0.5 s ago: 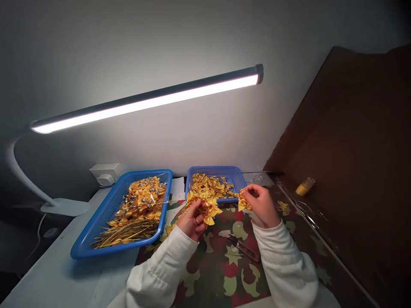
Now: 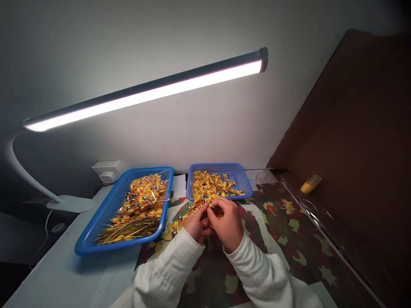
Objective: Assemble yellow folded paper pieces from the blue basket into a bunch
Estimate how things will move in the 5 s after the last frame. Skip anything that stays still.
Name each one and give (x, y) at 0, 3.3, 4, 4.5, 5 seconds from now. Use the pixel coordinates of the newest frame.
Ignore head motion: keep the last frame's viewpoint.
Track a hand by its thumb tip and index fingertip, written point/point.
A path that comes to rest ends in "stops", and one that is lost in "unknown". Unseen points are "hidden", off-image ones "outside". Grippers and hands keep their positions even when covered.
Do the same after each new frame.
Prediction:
bunch of yellow folded bows: (203, 206) hidden (189, 210) (162, 180) (147, 179)
right hand: (209, 209)/(210, 212) (241, 187)/(239, 186) (237, 187)/(235, 188) (234, 189)/(232, 189) (214, 189)/(215, 184)

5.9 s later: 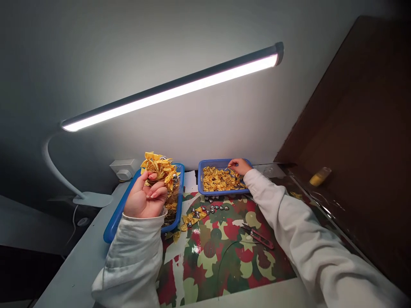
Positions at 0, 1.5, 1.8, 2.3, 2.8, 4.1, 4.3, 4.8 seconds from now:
right hand: (229, 168)/(228, 168) (221, 163)/(221, 164) (219, 166)/(222, 167) (218, 168)/(218, 168) (215, 171)/(215, 170) (217, 170)/(214, 169) (215, 171)/(212, 169) (218, 171)/(215, 171)

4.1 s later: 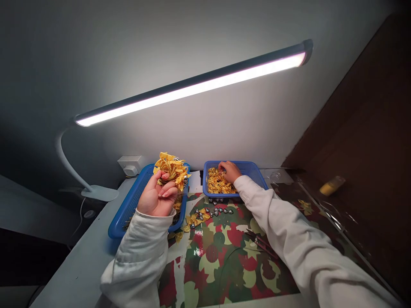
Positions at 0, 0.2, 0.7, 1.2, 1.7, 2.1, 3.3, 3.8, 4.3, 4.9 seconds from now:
bunch of yellow folded bows: (171, 170) (171, 170) (171, 170) (173, 171) (208, 189) (213, 199) hidden (196, 183) (211, 199) (246, 238)
yellow folded bow: hidden hidden (221, 175) (221, 176) (224, 202) hidden hidden hidden hidden hidden
yellow folded bow: hidden hidden hidden hidden hidden hidden (234, 181) (224, 179) (220, 209) hidden
left hand: (161, 173)/(162, 175) (161, 173)/(161, 175) (160, 173)/(161, 175) (164, 173)/(164, 175) (203, 178)/(202, 189) (226, 204)/(218, 203) unknown
right hand: (222, 172)/(219, 171) (221, 172)/(218, 170) (223, 173)/(221, 173) (216, 167)/(219, 168) (208, 182)/(212, 181) (223, 198)/(224, 198) (234, 180)/(234, 178) (228, 169)/(223, 171) (221, 192)/(213, 190) (244, 222)/(239, 220)

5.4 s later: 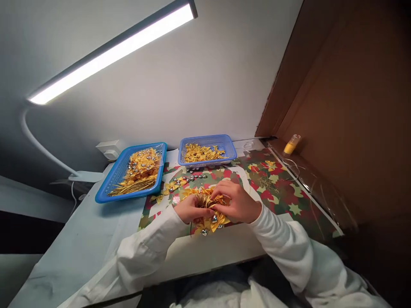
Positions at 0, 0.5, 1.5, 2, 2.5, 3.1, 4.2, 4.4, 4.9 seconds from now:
bunch of yellow folded bows: (207, 210) (213, 224) (175, 241) (135, 246) (173, 205) (191, 206) (194, 216) stops
thin green string: (202, 204) (202, 204) (202, 204) (197, 220) (189, 243) hidden hidden hidden hidden
left hand: (218, 214)/(209, 214) (218, 223)/(211, 222) (172, 237)/(170, 243) (130, 255)/(131, 247) (162, 213)/(167, 208) (188, 206)/(191, 199) (199, 212)/(189, 210) stops
right hand: (215, 206)/(214, 202) (230, 219)/(229, 216) (213, 239)/(210, 232) (191, 225)/(192, 224) (186, 245)/(186, 239) (194, 218)/(194, 222) (199, 214)/(200, 216) stops

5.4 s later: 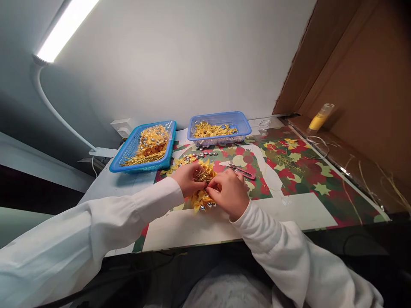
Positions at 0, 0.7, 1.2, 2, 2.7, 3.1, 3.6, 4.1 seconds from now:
left hand: (206, 185)/(200, 179) (198, 176)/(195, 176) (195, 183)/(201, 182) (197, 185)/(198, 178) (194, 185)/(197, 184) (197, 188)/(202, 182) (200, 187)/(201, 183) (204, 187)/(202, 184)

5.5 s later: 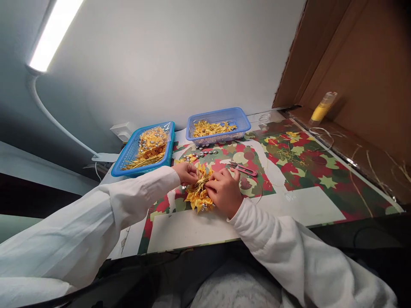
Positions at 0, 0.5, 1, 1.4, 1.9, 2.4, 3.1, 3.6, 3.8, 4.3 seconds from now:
bunch of yellow folded bows: (200, 189) (200, 189) (201, 191) (201, 190) (203, 184) (214, 142) (203, 164) (198, 162) (200, 161) (202, 160)
thin green string: hidden hidden hidden (212, 190) (178, 156) (189, 126) (197, 141) (197, 134) (199, 133) (194, 139)
left hand: (199, 186)/(199, 181) (198, 180)/(198, 176) (192, 176)/(194, 173) (187, 169)/(189, 168) (171, 149)/(171, 144) (146, 114)/(140, 108) (192, 133)/(185, 133) (197, 125)/(190, 128) (203, 127)/(194, 129) (196, 128)/(187, 135)
right hand: (206, 185)/(206, 189) (208, 184)/(209, 187) (209, 185)/(211, 189) (216, 187)/(217, 191) (229, 172)/(232, 178) (231, 118)/(235, 122) (203, 136)/(211, 139) (197, 131)/(202, 136) (198, 130)/(204, 134) (193, 148)/(199, 152)

